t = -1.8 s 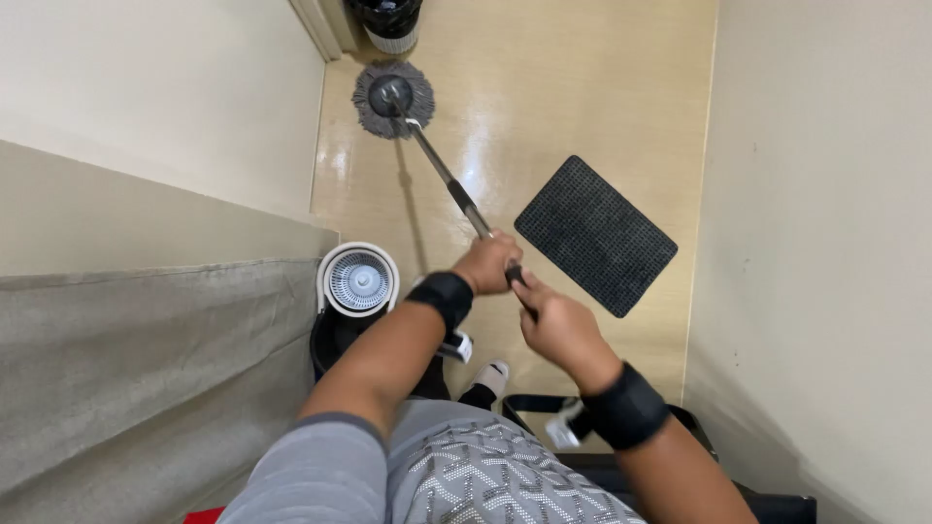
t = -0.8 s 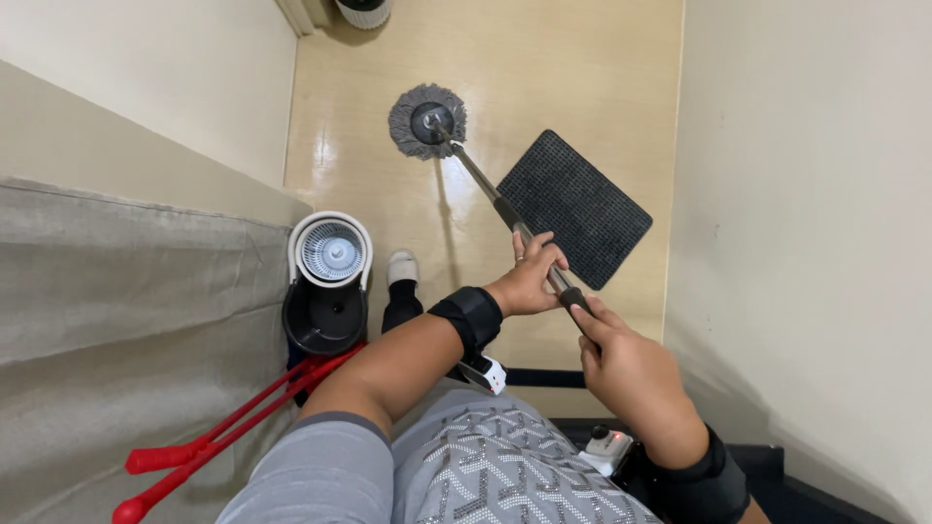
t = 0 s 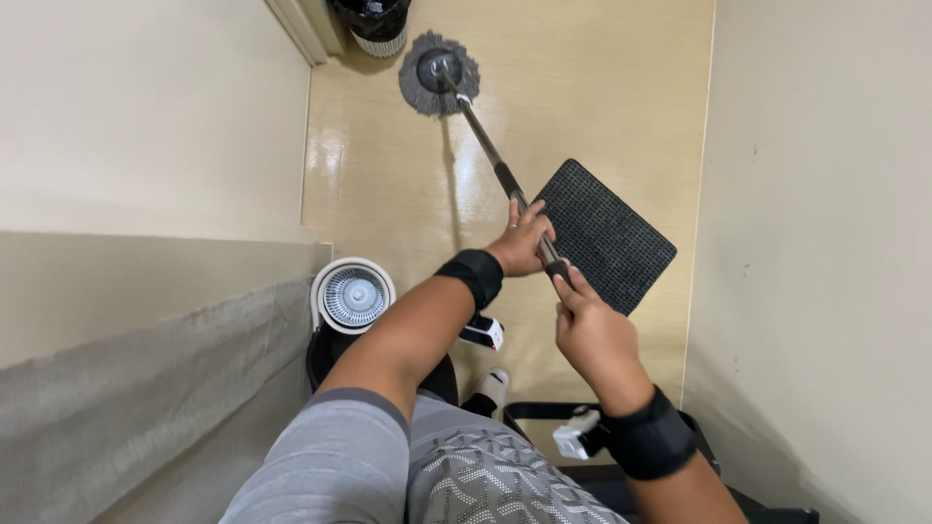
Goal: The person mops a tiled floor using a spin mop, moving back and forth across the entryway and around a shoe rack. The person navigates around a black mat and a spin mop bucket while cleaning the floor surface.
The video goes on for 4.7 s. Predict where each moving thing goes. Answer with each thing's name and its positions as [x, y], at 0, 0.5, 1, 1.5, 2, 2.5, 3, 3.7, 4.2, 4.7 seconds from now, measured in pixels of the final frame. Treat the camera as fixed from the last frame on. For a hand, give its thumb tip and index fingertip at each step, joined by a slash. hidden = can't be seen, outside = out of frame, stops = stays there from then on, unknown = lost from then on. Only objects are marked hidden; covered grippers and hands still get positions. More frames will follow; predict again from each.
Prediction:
spin mop with grey head: [502, 173] [504, 189] [536, 327] [527, 325] [511, 315] [468, 349] [457, 280] [640, 243] [653, 236] [641, 299]
left hand: [560, 261]/[548, 239] [556, 277]/[546, 258] [636, 388]/[612, 375] [610, 357]/[587, 358] [577, 338]/[564, 336] [555, 320]/[531, 332] [542, 258]/[512, 274] [712, 243]/[696, 249] [712, 221]/[703, 222] [597, 265]/[585, 270]
right hand: [562, 303]/[554, 280] [571, 336]/[565, 299] [692, 496]/[664, 445] [665, 466]/[643, 430] [633, 453]/[636, 422] [639, 469]/[629, 412] [684, 323]/[678, 334] outside outside [846, 336]/[848, 339]

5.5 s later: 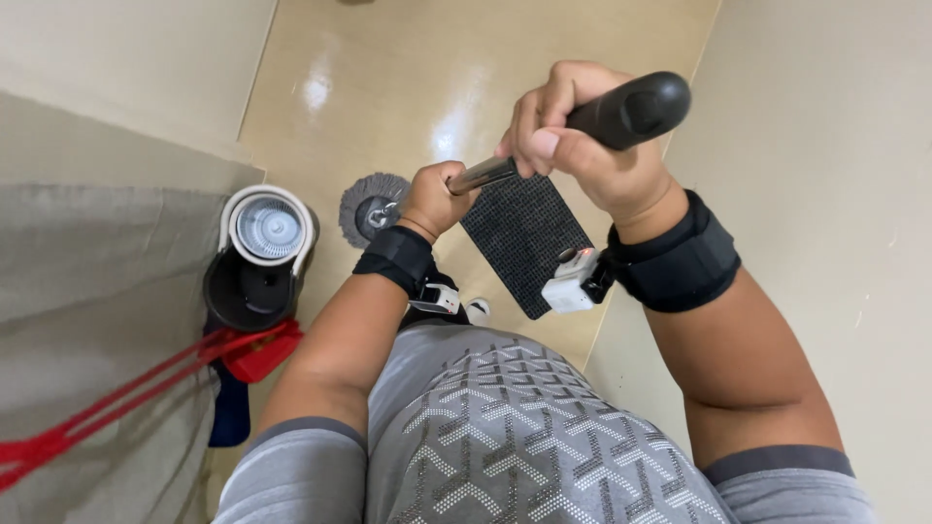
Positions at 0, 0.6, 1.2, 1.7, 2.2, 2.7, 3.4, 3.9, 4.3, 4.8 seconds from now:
spin mop with grey head: [465, 180] [405, 128] [368, 116] [345, 111] [362, 120] [358, 116] [361, 98] outside outside outside
left hand: [481, 185]/[463, 192] [447, 157]/[427, 163] [418, 135]/[409, 145] [404, 128]/[399, 135] [412, 129]/[409, 138] [409, 127]/[408, 127] [405, 118]/[400, 127] outside outside outside
right hand: [539, 138]/[566, 150] [429, 10]/[461, 16] outside outside outside outside outside outside outside outside

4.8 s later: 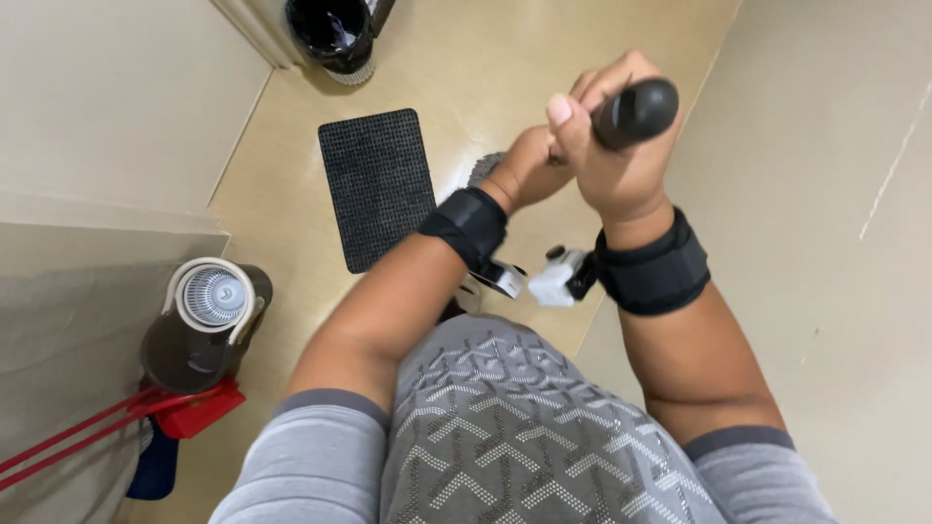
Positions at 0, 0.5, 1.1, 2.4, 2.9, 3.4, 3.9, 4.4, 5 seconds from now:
spin mop with grey head: [562, 150] [564, 119] [566, 110] [346, 201] [360, 184] [360, 179] [369, 166] [354, 172] [344, 173]
left hand: [588, 153]/[584, 153] [591, 133]/[591, 130] [600, 122]/[599, 119] [385, 213]/[396, 187] [408, 197]/[405, 177] [407, 193]/[404, 171] [419, 182]/[413, 152] [405, 186]/[397, 159] [398, 185]/[390, 152]
right hand: [559, 99]/[588, 116] [565, 47]/[603, 57] [572, 35]/[610, 35] [312, 142]/[336, 157] [306, 126]/[330, 146] [313, 124]/[327, 143] [304, 90]/[318, 112] [289, 103]/[307, 124] [268, 96]/[289, 117]

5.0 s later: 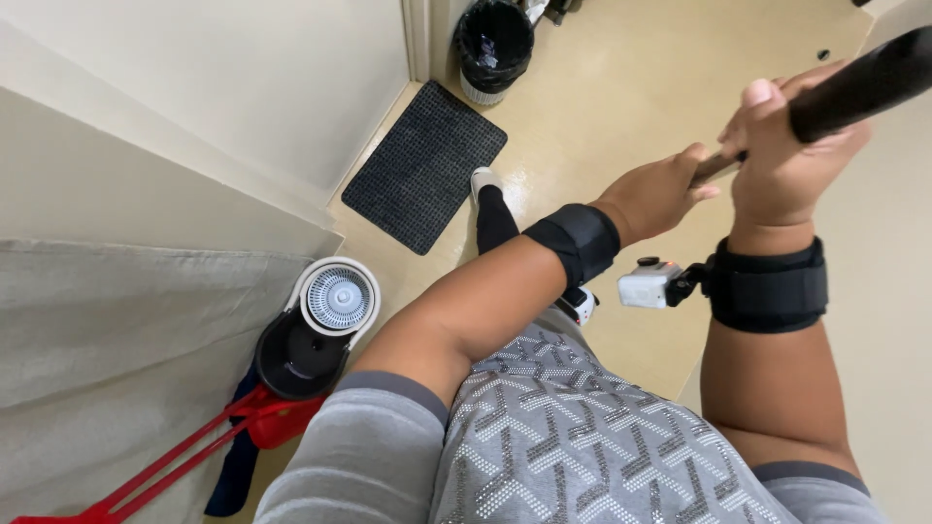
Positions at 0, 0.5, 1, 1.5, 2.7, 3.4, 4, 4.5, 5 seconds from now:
spin mop with grey head: [709, 169] [709, 150] [744, 127] [775, 105] [761, 108] [770, 104] [751, 181] [595, 270] [568, 359]
left hand: [716, 189]/[702, 157] [710, 172]/[695, 149] [741, 150]/[722, 126] [766, 135]/[745, 116] [755, 134]/[737, 117] [765, 132]/[743, 116] [750, 200]/[741, 174] [624, 322]/[632, 301] [576, 404]/[592, 392]
right hand: [765, 81]/[778, 103] [741, 77]/[767, 87] [785, 43]/[810, 53] [832, 19]/[854, 32] [808, 22]/[832, 35] [825, 16]/[848, 27] [808, 129]/[830, 144] [620, 321]/[638, 336] [539, 481]/[555, 512]

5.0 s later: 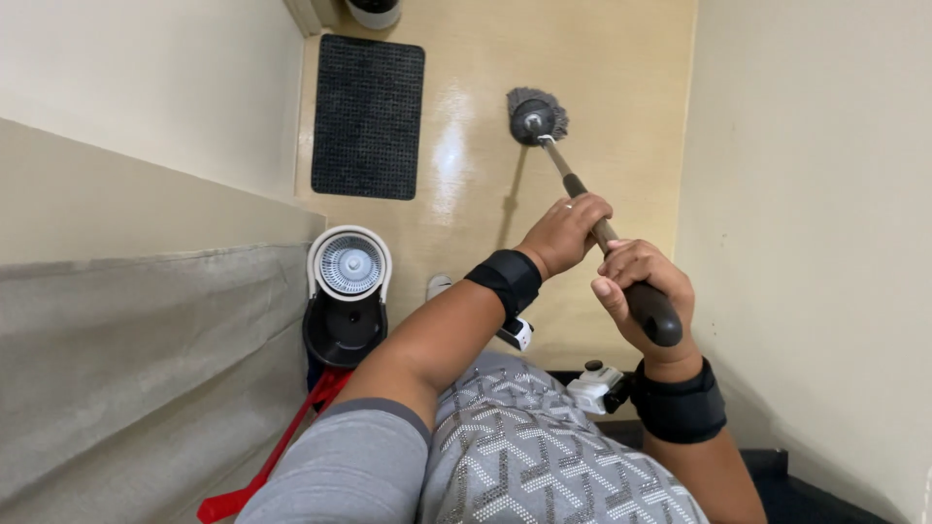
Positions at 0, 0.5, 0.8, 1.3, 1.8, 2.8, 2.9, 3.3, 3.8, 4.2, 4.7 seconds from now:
spin mop with grey head: [574, 186] [639, 358] [633, 411] [622, 417] [621, 393] [628, 380] [628, 372] [598, 305] [553, 222] [573, 298] [563, 242]
left hand: [598, 233]/[608, 215] [712, 397]/[724, 386] [698, 430]/[715, 426] [680, 420]/[671, 411] [663, 411]/[638, 409] [659, 459]/[658, 449] [659, 446]/[660, 438] [613, 358]/[616, 349] [558, 328]/[563, 286] [577, 370]/[601, 325] [586, 328]/[608, 283]
right hand: [595, 275]/[618, 289] outside outside outside outside outside outside/[731, 511] [659, 431]/[666, 412] [569, 319]/[581, 292] [626, 437]/[637, 401] [622, 363]/[633, 339]

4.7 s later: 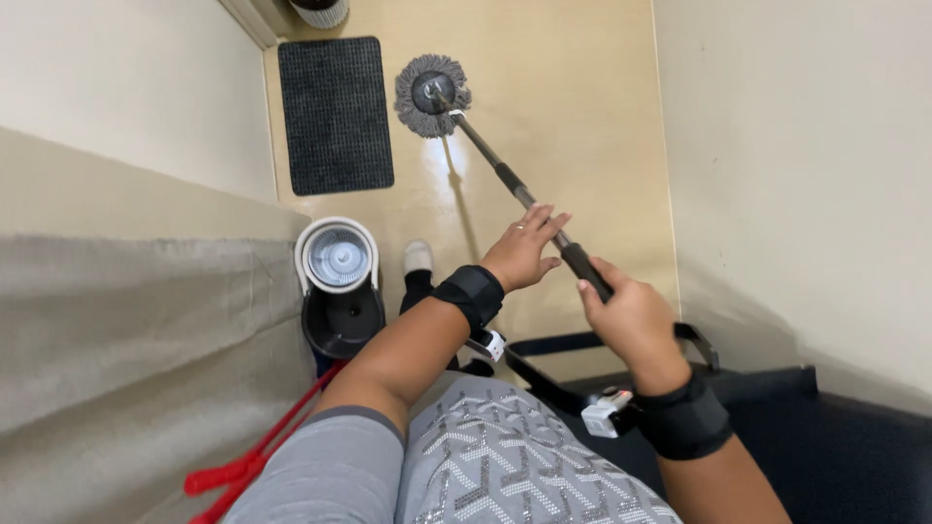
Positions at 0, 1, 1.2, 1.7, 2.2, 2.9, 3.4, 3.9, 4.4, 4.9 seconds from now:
spin mop with grey head: [508, 176] [439, 42] [446, 58] outside outside [513, 238] [487, 193] [472, 146] [432, 59] outside
left hand: [556, 264]/[568, 213] [491, 152]/[493, 92] [509, 153]/[514, 109] [455, 120]/[456, 64] [414, 158]/[401, 112] [590, 333]/[594, 307] [540, 287]/[551, 249] [514, 258]/[520, 209] [475, 186]/[477, 131] [455, 79]/[464, 63]
right hand: [583, 283]/[593, 259] [505, 152]/[509, 125] [511, 153]/[518, 128] [453, 92]/[457, 69] [454, 88]/[445, 71] [602, 362]/[600, 319] [542, 300]/[535, 276] [528, 261]/[522, 230] [476, 167]/[472, 144] [417, 57]/[418, 39]

